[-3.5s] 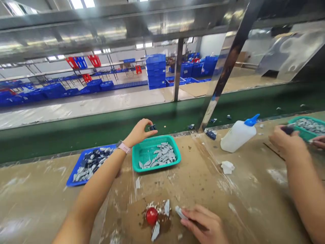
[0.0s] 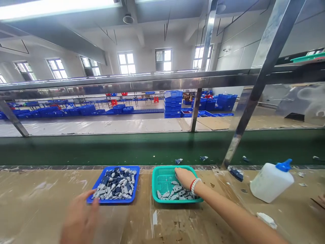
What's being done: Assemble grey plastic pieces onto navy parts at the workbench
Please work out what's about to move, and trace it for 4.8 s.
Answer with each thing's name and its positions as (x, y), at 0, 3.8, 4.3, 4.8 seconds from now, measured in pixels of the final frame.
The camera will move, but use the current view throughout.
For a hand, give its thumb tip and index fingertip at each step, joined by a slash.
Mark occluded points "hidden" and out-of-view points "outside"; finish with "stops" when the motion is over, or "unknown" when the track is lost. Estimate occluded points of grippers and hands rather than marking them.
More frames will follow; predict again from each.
navy plastic part: (179, 161) hidden (169, 156) (107, 240)
left hand: (102, 196)/(100, 191) (149, 166)/(151, 165) (171, 152)/(170, 152) (111, 222)/(114, 242)
right hand: (175, 168)/(177, 171) (183, 199)/(181, 204) unknown

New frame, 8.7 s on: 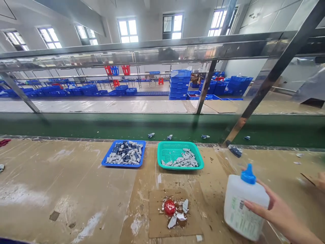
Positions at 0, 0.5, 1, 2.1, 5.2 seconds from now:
navy plastic part: (151, 135) (151, 135) hidden (127, 217) hidden
navy plastic part: (170, 137) (170, 137) (170, 137) (170, 137) (122, 138)

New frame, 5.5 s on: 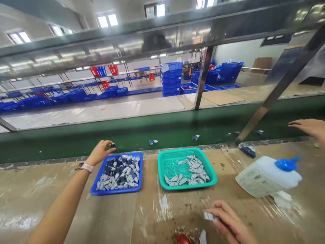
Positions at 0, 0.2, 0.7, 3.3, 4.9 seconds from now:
navy plastic part: (110, 146) (105, 172) outside hidden hidden
navy plastic part: (153, 142) (153, 142) (153, 142) (89, 172) outside
grey plastic piece: (209, 216) outside outside hidden hidden
left hand: (116, 148)/(113, 146) (108, 176)/(108, 172) outside (87, 173)/(96, 170) outside
right hand: (216, 225)/(203, 213) outside outside outside outside

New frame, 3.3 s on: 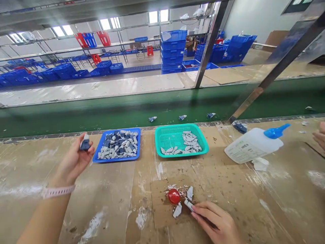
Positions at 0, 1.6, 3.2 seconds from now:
navy plastic part: (85, 144) (170, 218) hidden
navy plastic part: (211, 115) (211, 115) (165, 118)
grey plastic piece: (188, 204) (190, 236) hidden
left hand: (82, 143)/(91, 141) outside/(188, 224) unknown
right hand: (197, 213)/(192, 211) (199, 239)/(192, 239) (166, 120)/(164, 115)

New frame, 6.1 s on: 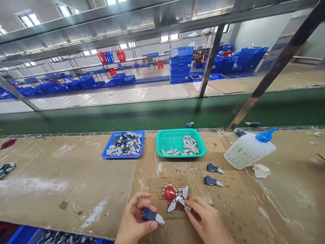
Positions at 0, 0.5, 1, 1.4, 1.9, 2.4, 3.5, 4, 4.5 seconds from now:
navy plastic part: (151, 216) (156, 227) (143, 214) (137, 222) (160, 215) (174, 211) hidden hidden hidden
navy plastic part: (190, 125) (190, 125) (190, 125) (190, 125) (190, 125) (190, 125) (190, 125) (190, 125) (146, 118)
grey plastic piece: (182, 202) (193, 194) (192, 201) (187, 202) (188, 203) (180, 212) hidden hidden hidden
grey plastic piece: hidden hidden hidden hidden hidden hidden hidden (168, 145) (196, 189)
left hand: (158, 223)/(148, 197) (153, 232)/(154, 200) (154, 221)/(149, 202) (148, 228)/(142, 220) (165, 217)/(167, 206) (181, 210)/(184, 205) unknown
right hand: (185, 208)/(180, 205) (199, 200)/(193, 193) (195, 206)/(191, 201) (191, 208)/(187, 206) (190, 208)/(186, 204) (187, 221)/(176, 221) (162, 151)/(165, 150) (170, 144)/(164, 144) (200, 192)/(197, 190)

